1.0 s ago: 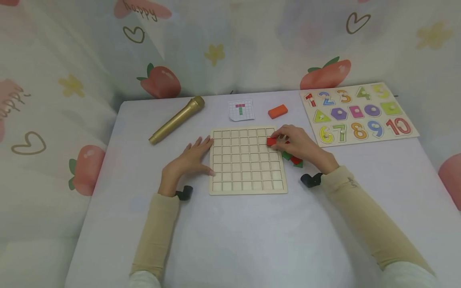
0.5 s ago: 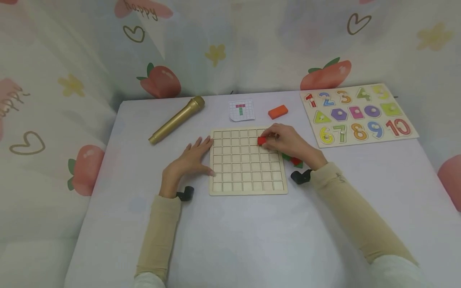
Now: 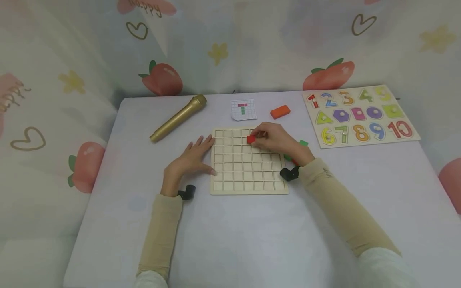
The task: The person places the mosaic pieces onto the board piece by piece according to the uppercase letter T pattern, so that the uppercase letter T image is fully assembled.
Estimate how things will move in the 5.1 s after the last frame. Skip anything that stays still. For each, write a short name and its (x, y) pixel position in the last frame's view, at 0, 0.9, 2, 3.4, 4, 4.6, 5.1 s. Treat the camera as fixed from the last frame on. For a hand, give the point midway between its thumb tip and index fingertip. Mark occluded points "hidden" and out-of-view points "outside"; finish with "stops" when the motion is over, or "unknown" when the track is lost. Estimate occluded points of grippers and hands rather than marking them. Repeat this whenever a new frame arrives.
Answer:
red square mosaic tile: (251, 139) (239, 139) stops
red square mosaic tile: hidden (291, 145) (291, 145) (291, 145) (290, 145) (289, 144) (281, 143)
right hand: (260, 140) (247, 141) (253, 141) (290, 145) (297, 145) (296, 145) (287, 144)

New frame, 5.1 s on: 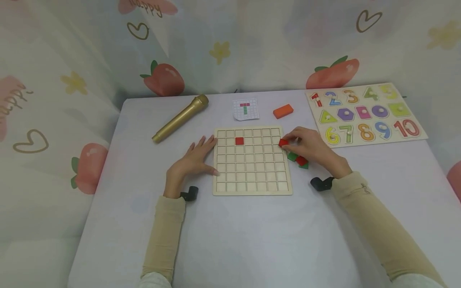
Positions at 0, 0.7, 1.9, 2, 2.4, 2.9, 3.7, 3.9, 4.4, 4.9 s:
red square mosaic tile: (284, 143) (266, 140) (249, 140) stops
red square mosaic tile: (302, 161) (302, 161) (302, 161) (302, 161) (302, 161) (302, 161) (301, 159) (301, 159) (301, 159) (294, 155)
right hand: (291, 144) (273, 141) (255, 141) (255, 141) (259, 140) (276, 142) (303, 157) (306, 159) (309, 162) (304, 157)

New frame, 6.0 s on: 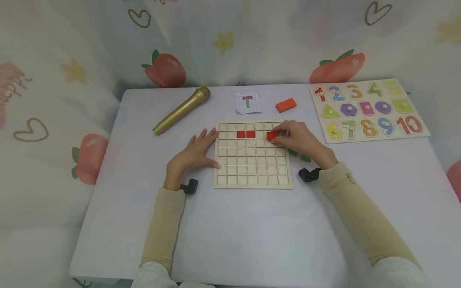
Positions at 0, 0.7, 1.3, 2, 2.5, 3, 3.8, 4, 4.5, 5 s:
red square mosaic tile: (272, 136) (260, 133) stops
green square mosaic tile: (311, 137) (311, 137) (311, 137) (311, 137) (311, 137) (311, 137) (308, 139) (308, 139) (305, 138) (297, 137)
right hand: (280, 137) (269, 134) (269, 134) (286, 137) (302, 136) (316, 139) (315, 140) (314, 140) (313, 137) (306, 135)

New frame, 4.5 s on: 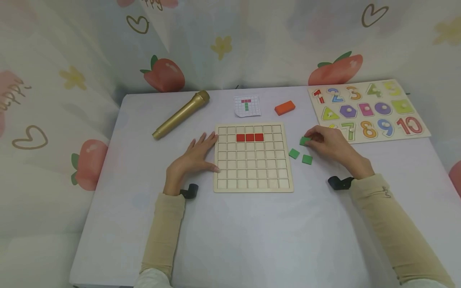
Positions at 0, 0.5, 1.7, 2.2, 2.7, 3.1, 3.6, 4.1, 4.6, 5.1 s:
green square mosaic tile: (305, 141) (297, 140) (269, 141) (261, 143) (254, 144) (250, 145) stops
right hand: (313, 140) (305, 137) (278, 140) (272, 143) (264, 144) (260, 145) (260, 146) (263, 146) (275, 144) (288, 143)

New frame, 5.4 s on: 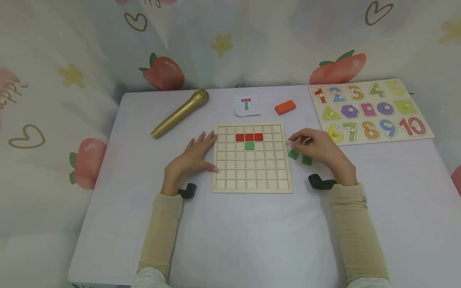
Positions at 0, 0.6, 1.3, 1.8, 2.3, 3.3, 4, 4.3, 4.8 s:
green square mosaic tile: (293, 154) (294, 153) (294, 151) (288, 149) (271, 148) (252, 152) (249, 154) stops
right hand: (298, 144) (300, 153) (301, 151) (295, 145) (281, 145) (262, 152) (260, 155) (261, 155) (271, 156)

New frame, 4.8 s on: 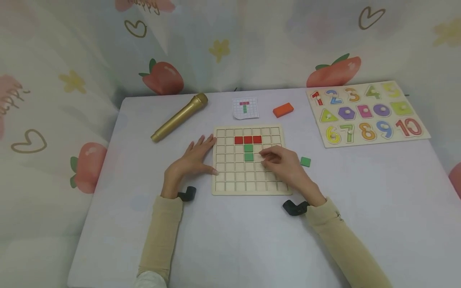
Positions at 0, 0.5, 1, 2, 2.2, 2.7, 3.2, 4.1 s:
green square mosaic tile: (305, 162) (306, 162) (306, 161) (305, 161) (303, 161) (290, 161) (275, 161) hidden
right hand: (270, 158) (293, 160) (312, 162) (313, 161) (311, 160) (298, 160) (285, 161) unknown

